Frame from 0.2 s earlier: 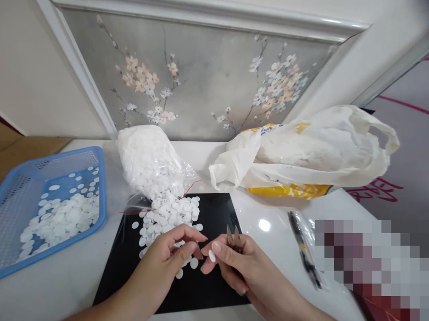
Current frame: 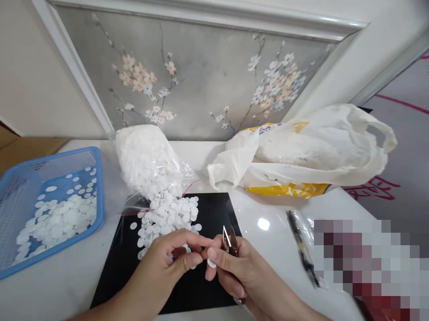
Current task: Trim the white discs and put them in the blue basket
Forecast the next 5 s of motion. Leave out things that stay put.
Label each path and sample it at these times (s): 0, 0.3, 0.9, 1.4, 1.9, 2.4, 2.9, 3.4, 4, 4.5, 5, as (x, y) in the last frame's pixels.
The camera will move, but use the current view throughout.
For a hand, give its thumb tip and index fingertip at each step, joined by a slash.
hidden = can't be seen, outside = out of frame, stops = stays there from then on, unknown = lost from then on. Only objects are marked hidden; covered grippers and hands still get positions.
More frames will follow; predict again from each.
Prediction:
small thread snips: (231, 244) (228, 244) (233, 249) (234, 253) (232, 241) (219, 230) (222, 232) (222, 234) (221, 236) (228, 223) hidden
white disc: (211, 262) (211, 264) (200, 250) (201, 250) hidden hidden hidden hidden hidden hidden hidden
white disc: hidden hidden hidden hidden hidden hidden hidden hidden hidden (210, 229) (187, 237)
left hand: (203, 250)/(212, 248) (209, 261)/(216, 260) (201, 243)/(200, 233) (197, 237)/(202, 237) (181, 218)/(185, 216) (174, 214)/(167, 244) (196, 238)/(194, 254) (192, 236)/(189, 253) (187, 233)/(179, 240) (189, 228)/(188, 245) (191, 233)/(198, 236)
right hand: (207, 242)/(211, 262) (206, 240)/(221, 251) (205, 243)/(206, 243) (207, 248)/(205, 251) (210, 235)/(207, 242) (204, 234)/(208, 239) (196, 241)/(205, 246) (204, 243)/(211, 245) (208, 238)/(202, 240) (212, 228)/(216, 232) (209, 238)/(208, 247)

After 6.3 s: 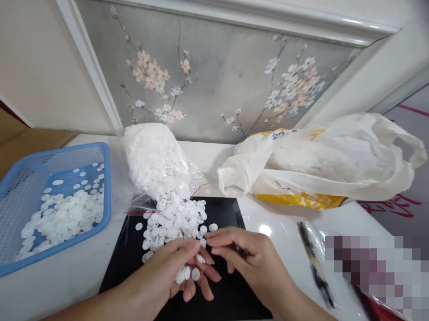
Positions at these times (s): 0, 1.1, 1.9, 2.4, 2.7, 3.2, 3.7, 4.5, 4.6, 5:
small thread snips: (239, 251) (235, 244) (237, 248) (235, 249) (237, 259) stops
white disc: (200, 259) (206, 249) (209, 255) (212, 255) (223, 252) (230, 252) (230, 253) (231, 256) stops
left hand: (202, 237)/(208, 261) (208, 246)/(200, 256) (215, 249)/(203, 254) (217, 249)/(213, 254) (230, 248)/(224, 255) (235, 245)/(232, 257) (235, 247)/(234, 260) (232, 250)/(235, 266) (232, 250)/(234, 266) (233, 248)/(234, 259)
right hand: (215, 242)/(208, 244) (210, 241)/(210, 247) (206, 252)/(218, 259) (237, 253)/(221, 227) (244, 269)/(230, 236) (248, 267)/(232, 235) (249, 266)/(232, 237) (251, 267)/(232, 238) stops

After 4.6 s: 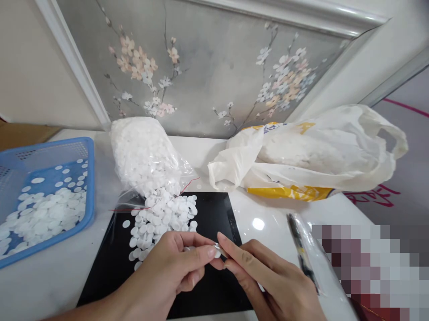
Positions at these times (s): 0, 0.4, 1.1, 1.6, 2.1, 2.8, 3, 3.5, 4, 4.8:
small thread snips: (223, 252) (223, 253) (226, 248) (223, 256) (223, 256) (223, 257) (223, 257) (251, 222) (254, 248) (219, 282)
white disc: (217, 251) (216, 253) (216, 255) (215, 255) (215, 257) (215, 258) (215, 258) (205, 242) hidden hidden
left hand: (218, 246)/(220, 262) (218, 244)/(220, 255) (218, 246)/(217, 258) (215, 246)/(215, 257) (215, 250)/(219, 258) (216, 252)/(219, 260) (217, 252)/(220, 264) (209, 234)/(205, 247) (166, 207)/(155, 237) (181, 246)/(186, 272)
right hand: (237, 262)/(218, 234) (237, 264)/(219, 236) (238, 259)/(220, 235) (236, 266)/(218, 239) (235, 267)/(218, 240) (236, 268)/(218, 243) (236, 267)/(218, 242) (271, 239)/(243, 201) (238, 239)/(232, 247) (201, 261)/(196, 270)

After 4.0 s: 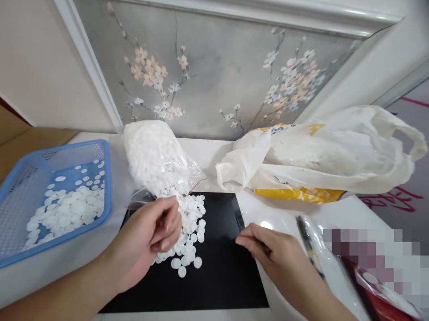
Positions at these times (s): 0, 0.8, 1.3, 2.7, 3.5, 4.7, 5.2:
small thread snips: (263, 246) (228, 275) (215, 297) (215, 270) (229, 282) (228, 252) (230, 257)
handful of white discs: hidden (165, 280) (169, 276) (162, 260) (176, 279) (176, 260) (176, 261)
left hand: (178, 203)/(170, 229) (192, 240)/(197, 265) (191, 239)/(197, 260) (181, 228)/(189, 242) (191, 242)/(198, 269) (204, 258)/(198, 267) (209, 256)/(196, 273)
right hand: (246, 237)/(240, 245) (210, 255)/(206, 263) (213, 270)/(201, 269) (208, 251)/(199, 259) (200, 263)/(199, 267) (199, 256)/(205, 267) (204, 253)/(199, 255)

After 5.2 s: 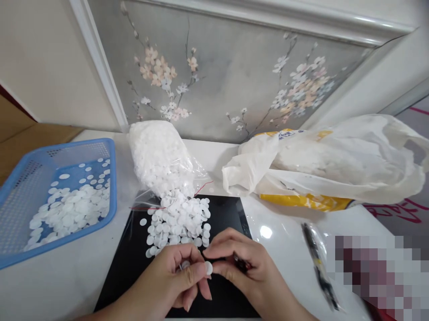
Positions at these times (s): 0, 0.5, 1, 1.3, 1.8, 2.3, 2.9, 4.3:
small thread snips: (240, 263) (243, 257) (245, 245) (239, 267) (236, 270) (235, 271) (234, 272) (234, 231)
white disc: (208, 267) (209, 262) (216, 257) (220, 257) (222, 264) (223, 267) (223, 268) hidden
handful of white discs: (184, 265) (182, 262) (189, 255) (193, 255) (193, 259) hidden hidden (174, 269)
left hand: (218, 262)/(203, 278) (217, 258)/(213, 261) (226, 255)/(219, 261) (228, 253)/(225, 261) (228, 259)/(225, 267) (231, 263)/(229, 270) (229, 264)/(229, 270) (197, 234)/(201, 249)
right hand: (212, 258)/(207, 260) (208, 263)/(218, 270) (250, 240)/(228, 237) (251, 277)/(231, 269) (241, 279)/(230, 273) (242, 279)/(230, 277) (238, 279)/(232, 279) (210, 235)/(215, 246)

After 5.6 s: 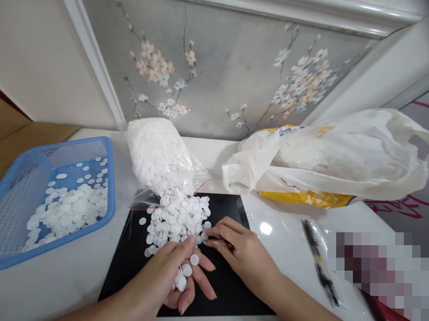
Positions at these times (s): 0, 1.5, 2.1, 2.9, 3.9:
small thread snips: (229, 245) (225, 274) (239, 250) (222, 268) (219, 270)
white disc: hidden (203, 256) (207, 254) (210, 262) (209, 266)
handful of white discs: (182, 277) (187, 276) (176, 256) (181, 260) (179, 265)
left hand: (198, 230)/(210, 265) (200, 240)/(208, 265) (213, 251)/(205, 259) (216, 259)/(206, 266) (216, 264)/(205, 273)
right hand: (214, 236)/(207, 240) (211, 260)/(206, 269) (210, 250)/(215, 265) (227, 283)/(213, 247) (225, 284)/(210, 249)

